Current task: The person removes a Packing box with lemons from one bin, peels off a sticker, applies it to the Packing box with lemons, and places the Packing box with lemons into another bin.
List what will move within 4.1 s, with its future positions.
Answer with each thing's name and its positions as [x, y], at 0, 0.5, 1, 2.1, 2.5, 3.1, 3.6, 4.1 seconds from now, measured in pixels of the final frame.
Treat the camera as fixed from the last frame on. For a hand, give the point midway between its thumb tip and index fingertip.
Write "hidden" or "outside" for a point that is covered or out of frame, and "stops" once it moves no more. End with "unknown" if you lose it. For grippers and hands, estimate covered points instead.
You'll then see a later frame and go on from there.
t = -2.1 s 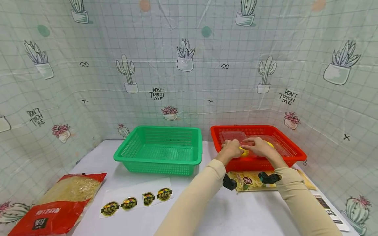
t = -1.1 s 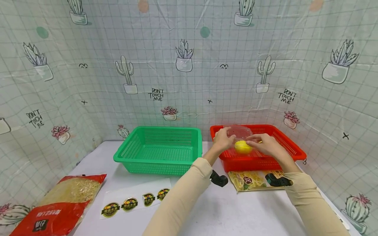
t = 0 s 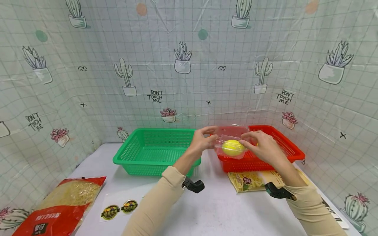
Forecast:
clear plastic box with a lemon: [232, 142] [223, 150] [222, 162] [208, 182] [207, 184] [206, 189] [205, 193] [204, 195]
left hand: [218, 132] [207, 142] [203, 152] [184, 165] [183, 165] [185, 170] [186, 174] [186, 177]
right hand: [241, 140] [238, 140] [233, 146] [229, 169] [228, 173] [228, 179] [227, 182] [225, 184]

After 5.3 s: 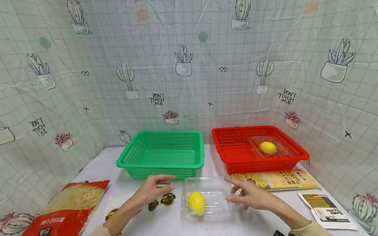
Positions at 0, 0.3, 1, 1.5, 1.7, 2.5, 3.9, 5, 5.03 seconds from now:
black and gold oval sticker: [153, 205] [153, 205] [153, 205] [153, 205] [153, 205] [152, 204] [151, 202] [160, 190] [161, 189]
left hand: [176, 180] [165, 185] [155, 198] [154, 200] [154, 201] [153, 202] [148, 201] [161, 187] [162, 186]

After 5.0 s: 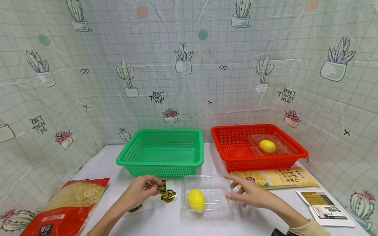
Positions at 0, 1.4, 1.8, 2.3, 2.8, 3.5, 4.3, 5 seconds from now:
black and gold oval sticker: [161, 187] [206, 183] [208, 184] [209, 185] [208, 185] stops
left hand: [162, 184] [205, 182] [207, 184] [205, 184] stops
right hand: [226, 183] [210, 181] [211, 182] [214, 184] stops

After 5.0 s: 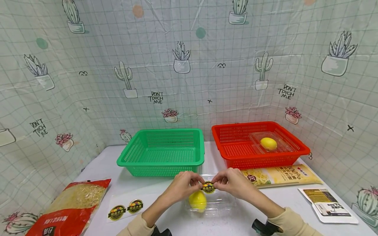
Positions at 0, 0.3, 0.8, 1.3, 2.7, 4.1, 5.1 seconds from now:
left hand: [204, 184] [203, 184] [203, 180] [205, 181] [204, 178] [207, 179] [195, 176]
right hand: [214, 184] [214, 183] [215, 178] [212, 180] [214, 179] [214, 179] [222, 180]

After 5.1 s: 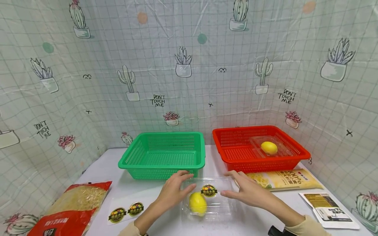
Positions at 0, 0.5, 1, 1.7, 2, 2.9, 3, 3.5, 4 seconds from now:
clear plastic box with a lemon: [209, 198] [209, 198] [209, 199] [208, 196] [208, 188] [195, 156] [193, 154] [185, 145] [182, 144]
black and gold oval sticker: [209, 191] [209, 190] [209, 191] [208, 188] [208, 181] [194, 148] [192, 146] [183, 136] [181, 137]
left hand: [196, 179] [190, 180] [190, 179] [189, 178] [187, 174] [175, 152] [174, 150] [170, 143] [170, 142]
right hand: [223, 183] [228, 195] [229, 197] [229, 191] [230, 184] [217, 147] [214, 144] [202, 137] [194, 140]

